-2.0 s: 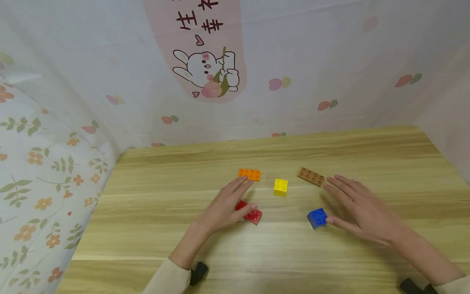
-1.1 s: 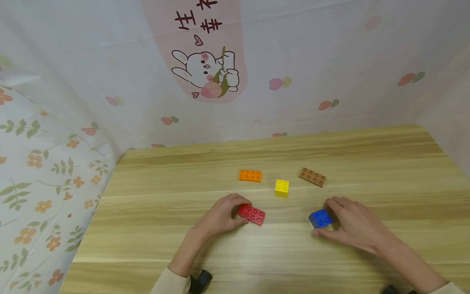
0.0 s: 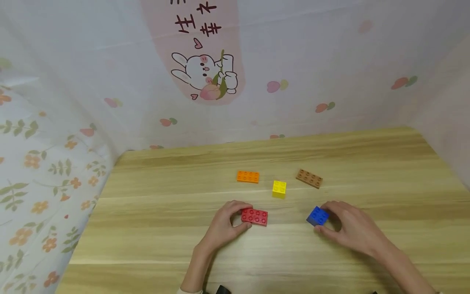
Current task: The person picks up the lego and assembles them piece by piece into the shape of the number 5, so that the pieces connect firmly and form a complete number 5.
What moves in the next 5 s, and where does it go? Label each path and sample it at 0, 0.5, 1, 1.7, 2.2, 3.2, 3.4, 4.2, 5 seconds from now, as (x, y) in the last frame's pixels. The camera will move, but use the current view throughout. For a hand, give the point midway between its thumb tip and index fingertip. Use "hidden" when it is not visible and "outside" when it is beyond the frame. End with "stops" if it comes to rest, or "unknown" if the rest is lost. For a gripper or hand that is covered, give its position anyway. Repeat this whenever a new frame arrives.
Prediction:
red 2x4 lego plate: (255, 216) (256, 216) (257, 216) (264, 217) (270, 218) (274, 216) stops
blue 2x2 lego brick: (318, 216) (317, 217) (311, 215) (292, 212) (286, 210) (281, 211) stops
left hand: (255, 217) (254, 216) (256, 216) (264, 218) (269, 219) (274, 217) (274, 216) (281, 212) (279, 212)
right hand: (320, 221) (324, 223) (319, 220) (300, 216) (293, 213) (286, 212) (286, 213) (285, 213) (289, 214)

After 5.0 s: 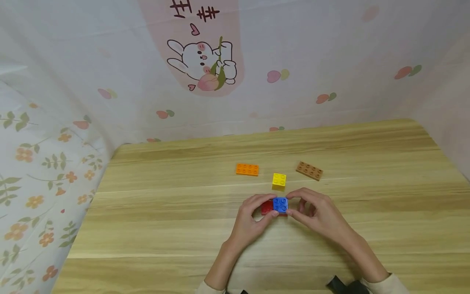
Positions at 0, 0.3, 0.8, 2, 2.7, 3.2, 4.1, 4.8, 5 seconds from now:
left hand: (280, 206) (280, 206) (280, 205) (282, 205) (283, 205) (283, 204) (261, 195) (241, 178) (242, 178)

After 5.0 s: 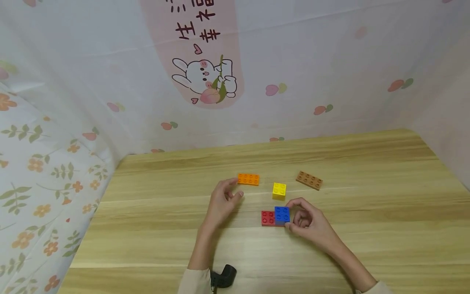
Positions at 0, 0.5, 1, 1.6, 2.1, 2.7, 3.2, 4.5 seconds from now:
blue 2x2 lego brick: (282, 215) (282, 215) (282, 215) (281, 215) (281, 214) (285, 209) (287, 207) (290, 205)
left hand: (242, 187) (248, 187) (268, 212) (275, 220) (276, 220) (277, 220) (277, 221) (241, 191)
right hand: (290, 218) (289, 219) (288, 218) (285, 216) (286, 216) (290, 209) (291, 210) (296, 208)

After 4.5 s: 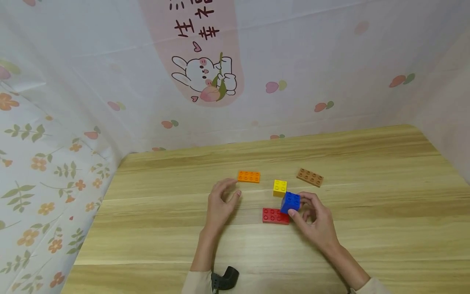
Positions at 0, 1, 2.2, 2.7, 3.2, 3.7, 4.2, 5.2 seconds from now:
blue 2x2 lego brick: (291, 203) (291, 202) (293, 201) (295, 201) (297, 214) (300, 225) (293, 229) (291, 230)
orange 2x4 lego plate: (249, 176) (250, 177) (257, 205) (271, 233) (279, 234) stops
left hand: (242, 188) (247, 178) (253, 208) (268, 236) (277, 236) stops
right hand: (297, 206) (296, 205) (299, 203) (302, 202) (303, 215) (304, 227) (297, 232) (295, 234)

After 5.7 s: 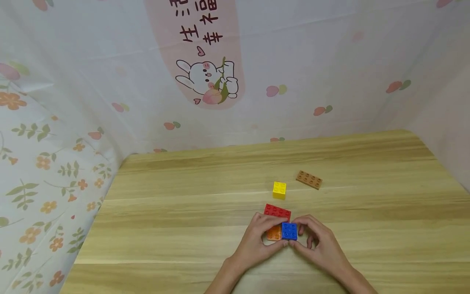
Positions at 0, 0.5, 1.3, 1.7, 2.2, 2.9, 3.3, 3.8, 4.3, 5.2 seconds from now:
left hand: (290, 233) (292, 234) (288, 233) (288, 233) (287, 232) (288, 232) (287, 233) (287, 233) (287, 234) (281, 227)

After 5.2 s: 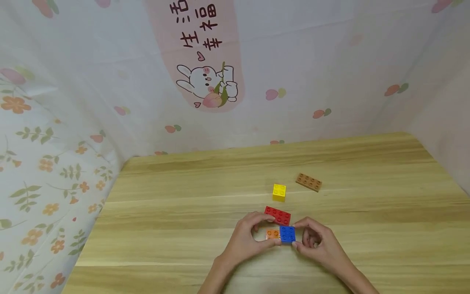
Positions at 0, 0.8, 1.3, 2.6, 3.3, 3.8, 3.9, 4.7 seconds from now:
red 2x4 lego plate: (278, 216) (277, 216) (273, 215) (279, 227) stops
left hand: (280, 230) (275, 215) (271, 216) (277, 230) (277, 235) stops

